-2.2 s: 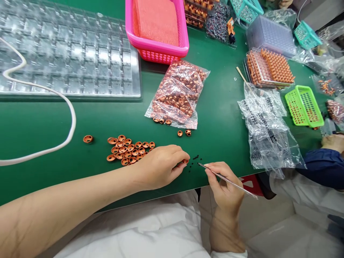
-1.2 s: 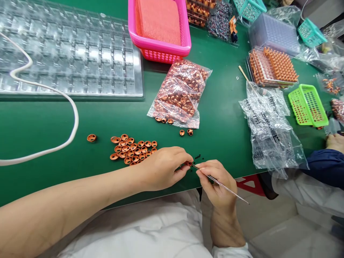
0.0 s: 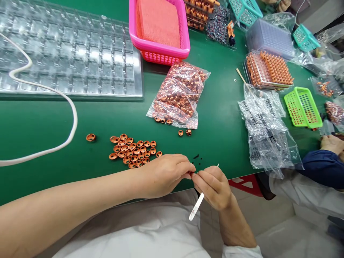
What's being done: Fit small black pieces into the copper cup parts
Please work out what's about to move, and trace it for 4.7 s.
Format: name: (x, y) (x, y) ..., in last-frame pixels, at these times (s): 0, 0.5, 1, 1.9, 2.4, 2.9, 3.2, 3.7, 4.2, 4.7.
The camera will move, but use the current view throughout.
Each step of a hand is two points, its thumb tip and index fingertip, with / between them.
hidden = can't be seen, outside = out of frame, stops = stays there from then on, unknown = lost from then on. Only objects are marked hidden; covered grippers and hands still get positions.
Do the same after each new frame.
metal tweezers: (202, 196) (203, 202) (203, 203) (216, 209) (225, 209) (208, 208) (207, 211) (208, 215) (210, 212) (208, 210)
copper cup part: (191, 173) (192, 177) (193, 178) (197, 180) (197, 179) (196, 185) stops
left hand: (193, 173)/(193, 174) (193, 177)/(195, 180) (192, 177)/(197, 182) (196, 181)/(200, 182) (196, 180)/(200, 180) (196, 186)/(201, 187) (196, 186)/(200, 190) (194, 186)/(199, 191) (195, 186)/(200, 189) (193, 187)/(198, 191)
right hand: (196, 182)/(190, 179) (203, 192)/(188, 187) (201, 190)/(190, 190) (202, 184)/(203, 186) (210, 184)/(211, 187) (204, 194)/(195, 191) (205, 200)/(194, 195) (203, 202)/(195, 198) (207, 198)/(199, 192) (202, 197)/(195, 193)

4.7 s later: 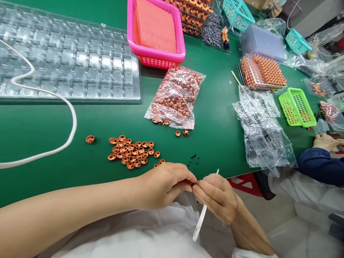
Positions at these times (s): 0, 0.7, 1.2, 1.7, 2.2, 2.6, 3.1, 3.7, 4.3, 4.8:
metal tweezers: (205, 208) (202, 208) (203, 207) (202, 207) (203, 207) (212, 203) (212, 203) (205, 205) (205, 211) (205, 210)
copper cup part: (192, 184) (191, 185) (192, 182) (191, 182) (192, 183) (193, 173) (193, 174) (192, 181) stops
left hand: (190, 185)/(195, 189) (190, 184)/(196, 188) (189, 181)/(194, 184) (189, 181)/(195, 185) (188, 182)/(195, 185) (196, 176)/(195, 173) (195, 177)/(196, 175) (191, 181)/(196, 184) (187, 183)/(196, 186) (186, 182)/(195, 186)
right hand: (199, 195)/(192, 191) (200, 198)/(191, 191) (197, 190)/(189, 189) (203, 196)/(191, 190) (197, 192)/(191, 190) (200, 179)/(200, 179) (200, 179)/(200, 180) (204, 195)/(192, 190) (204, 202)/(193, 192) (203, 200)/(192, 193)

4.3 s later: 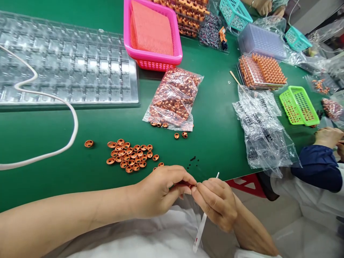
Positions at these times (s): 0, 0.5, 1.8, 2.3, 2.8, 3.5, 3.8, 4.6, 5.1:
metal tweezers: (205, 215) (205, 215) (202, 210) (214, 206) (213, 190) (212, 177) (207, 208) (208, 214) (206, 216)
copper cup part: (191, 187) (191, 186) (190, 183) (191, 174) (191, 175) (190, 176) (191, 181) (191, 189) (191, 190)
left hand: (186, 186)/(195, 190) (185, 185)/(194, 189) (184, 183)/(194, 185) (197, 178)/(194, 176) (197, 173)/(192, 177) (198, 175)/(190, 180) (196, 189)/(195, 181) (190, 191)/(196, 190) (190, 192)/(196, 195)
right hand: (204, 206)/(192, 195) (202, 204)/(191, 197) (197, 198)/(188, 193) (200, 179)/(198, 177) (196, 177)/(194, 175) (194, 176)/(194, 179) (197, 185)/(193, 189) (201, 198)/(195, 194) (203, 203)/(192, 194)

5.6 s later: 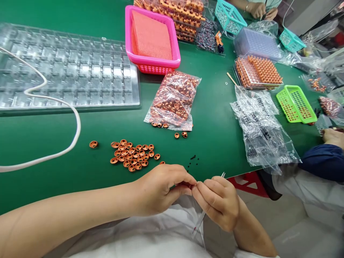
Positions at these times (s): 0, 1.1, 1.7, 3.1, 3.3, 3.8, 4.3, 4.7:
metal tweezers: (205, 211) (205, 216) (204, 212) (202, 214) (202, 215) (203, 214) (222, 207) (226, 174)
copper cup part: (191, 187) (192, 188) (191, 185) (189, 187) (190, 188) (190, 187) (192, 180) (165, 168)
left hand: (190, 187)/(196, 187) (189, 188)/(196, 191) (188, 185)/(195, 187) (186, 185)/(191, 190) (185, 184)/(191, 190) (185, 183)/(191, 188) (191, 183)/(193, 182) (161, 158)/(164, 165)
right hand: (204, 203)/(191, 192) (204, 205)/(191, 196) (204, 200)/(190, 192) (201, 202)/(188, 196) (200, 202)/(188, 196) (199, 200)/(189, 198) (205, 182)/(205, 181) (217, 173)/(213, 166)

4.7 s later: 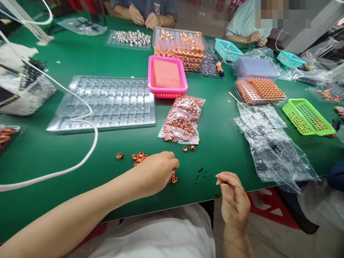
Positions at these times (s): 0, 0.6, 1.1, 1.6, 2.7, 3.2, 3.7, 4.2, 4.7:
metal tweezers: (232, 186) (236, 181) (227, 178) (233, 185) (230, 186) (229, 187) (223, 191) (218, 192) (216, 194)
copper cup part: (185, 149) (185, 149) (184, 149) (187, 170) (187, 170) (188, 170) (189, 174) stops
tiny black piece: hidden hidden hidden (204, 176) (204, 176) (204, 176) (194, 175) (191, 174) (190, 174)
left hand: (171, 168)/(173, 176) (182, 157)/(181, 151) (185, 152)/(183, 151) (188, 172)/(191, 171) (189, 172)/(189, 171) (187, 171)/(190, 170) (189, 175)/(192, 175) stops
right hand: (223, 185)/(219, 178) (242, 180)/(228, 178) (223, 179)/(221, 176) (222, 183)/(223, 179) (219, 183)/(220, 180) (218, 183)/(219, 181) (208, 186)/(210, 182) (204, 186)/(203, 181) (201, 188)/(200, 183)

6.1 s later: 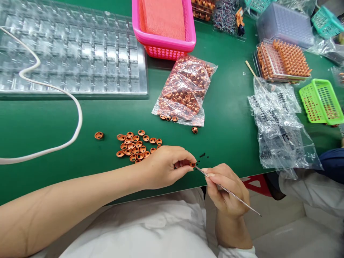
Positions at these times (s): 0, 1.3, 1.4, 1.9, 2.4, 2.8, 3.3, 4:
metal tweezers: (227, 191) (238, 189) (238, 189) (235, 190) (223, 199) (213, 206) (208, 206) (207, 211)
copper cup part: (192, 165) (194, 169) (194, 169) (194, 170) (195, 170) (196, 177) (195, 183) (194, 185)
left hand: (192, 166)/(196, 166) (193, 171)/(197, 170) (193, 171)/(197, 171) (193, 172)/(198, 172) (194, 173)/(199, 172) (196, 179)/(201, 179) (195, 182)/(199, 185) (195, 183)/(199, 188)
right hand: (209, 179)/(209, 178) (219, 181)/(224, 180) (219, 181)/(223, 180) (217, 181)/(221, 181) unknown

